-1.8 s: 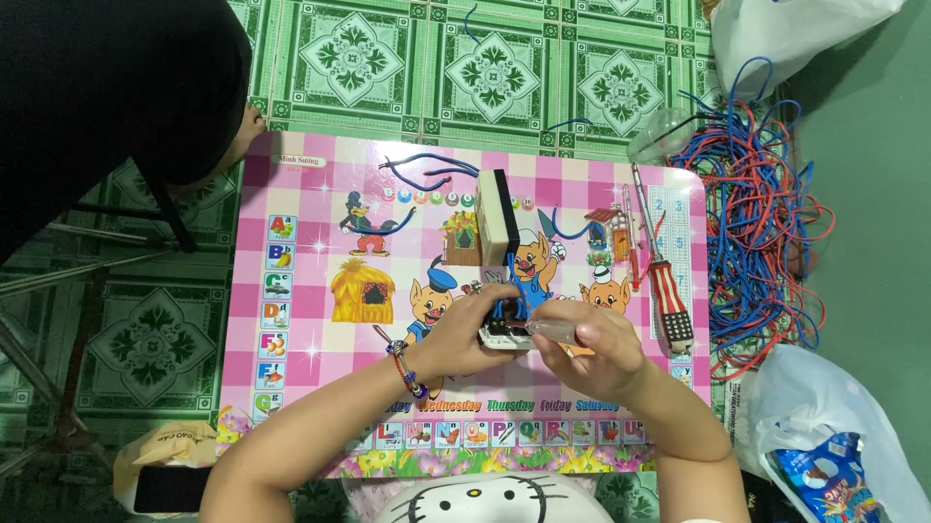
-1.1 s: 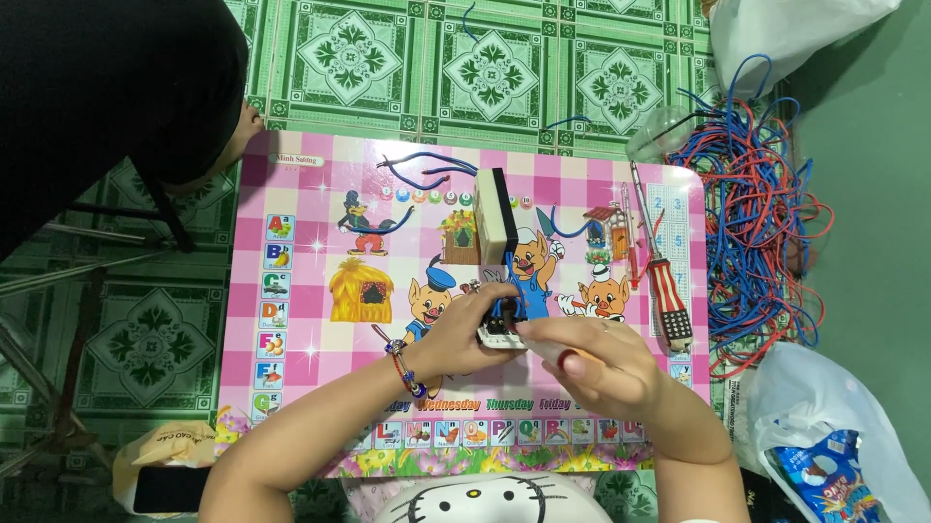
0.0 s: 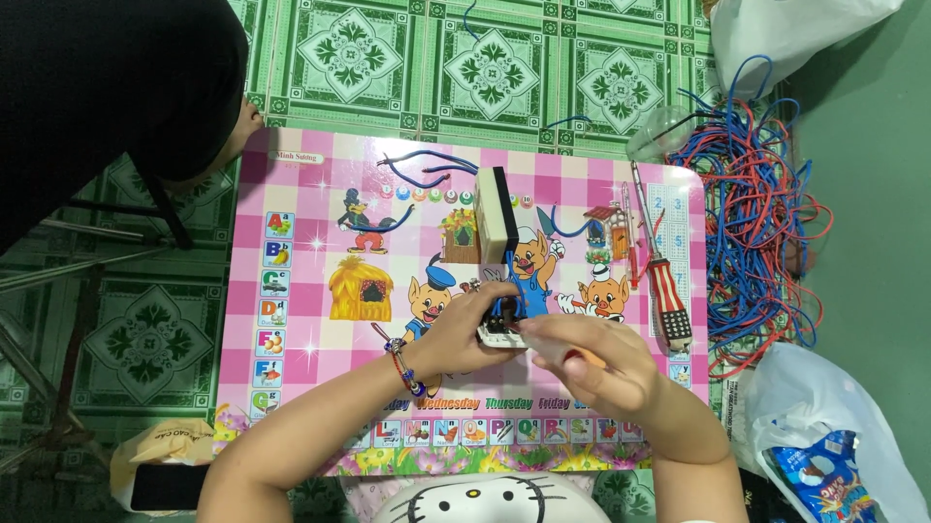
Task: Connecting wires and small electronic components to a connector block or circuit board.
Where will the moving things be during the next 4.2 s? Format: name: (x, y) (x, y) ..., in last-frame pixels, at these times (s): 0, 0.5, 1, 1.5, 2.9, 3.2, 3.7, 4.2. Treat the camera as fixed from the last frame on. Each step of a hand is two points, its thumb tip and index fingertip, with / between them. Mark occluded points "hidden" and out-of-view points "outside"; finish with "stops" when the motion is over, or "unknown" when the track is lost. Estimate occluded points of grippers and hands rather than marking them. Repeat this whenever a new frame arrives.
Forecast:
right hand: (540, 350)/(556, 362) (531, 346)/(565, 355) (534, 356)/(559, 361) (535, 352)/(556, 360) (529, 356)/(563, 365) (552, 352)/(574, 359) (532, 363)/(550, 375) (541, 361)/(547, 354)

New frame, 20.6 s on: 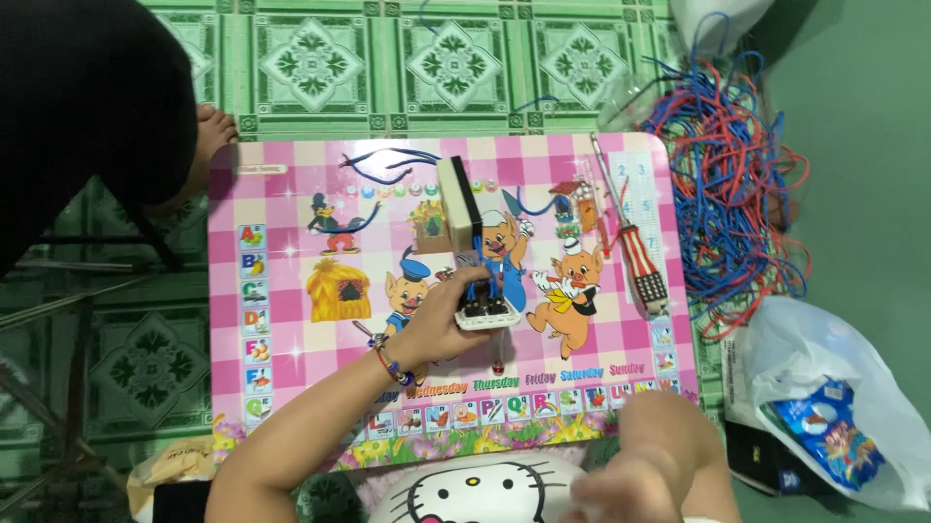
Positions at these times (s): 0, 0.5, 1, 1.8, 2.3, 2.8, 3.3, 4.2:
small blue snack wrapper: hidden outside (836, 405) hidden hidden hidden hidden hidden
right hand: (631, 488)/(619, 485) outside/(926, 389) (827, 402)/(836, 420) (638, 293)/(643, 273) (560, 265)/(554, 256) (568, 260)/(566, 255) (629, 197)/(628, 192) (593, 211)/(593, 205)

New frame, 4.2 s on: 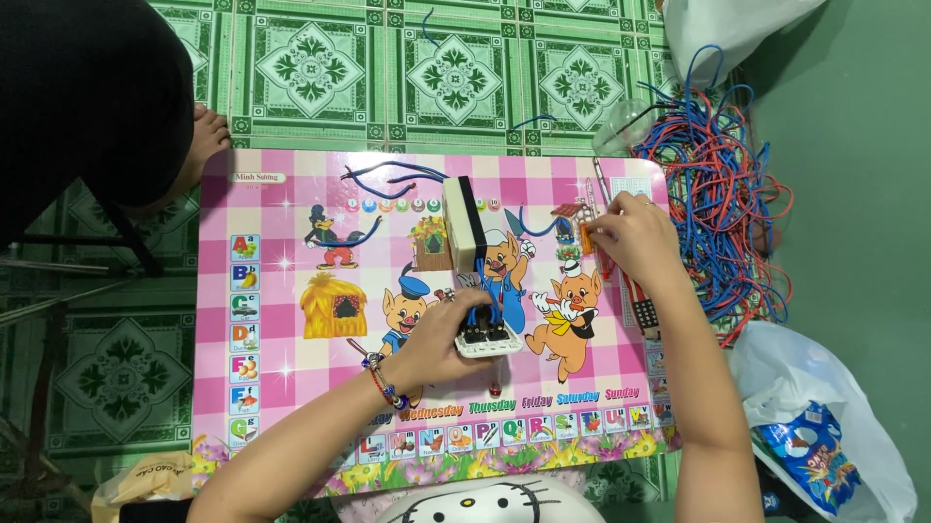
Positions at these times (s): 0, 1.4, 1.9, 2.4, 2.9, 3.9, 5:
right hand: (595, 234)/(596, 229) (495, 336)/(499, 335) (494, 330)/(497, 332) (499, 330)/(497, 332) (493, 327)/(499, 332) (499, 328)/(495, 327) (496, 332)/(489, 326)

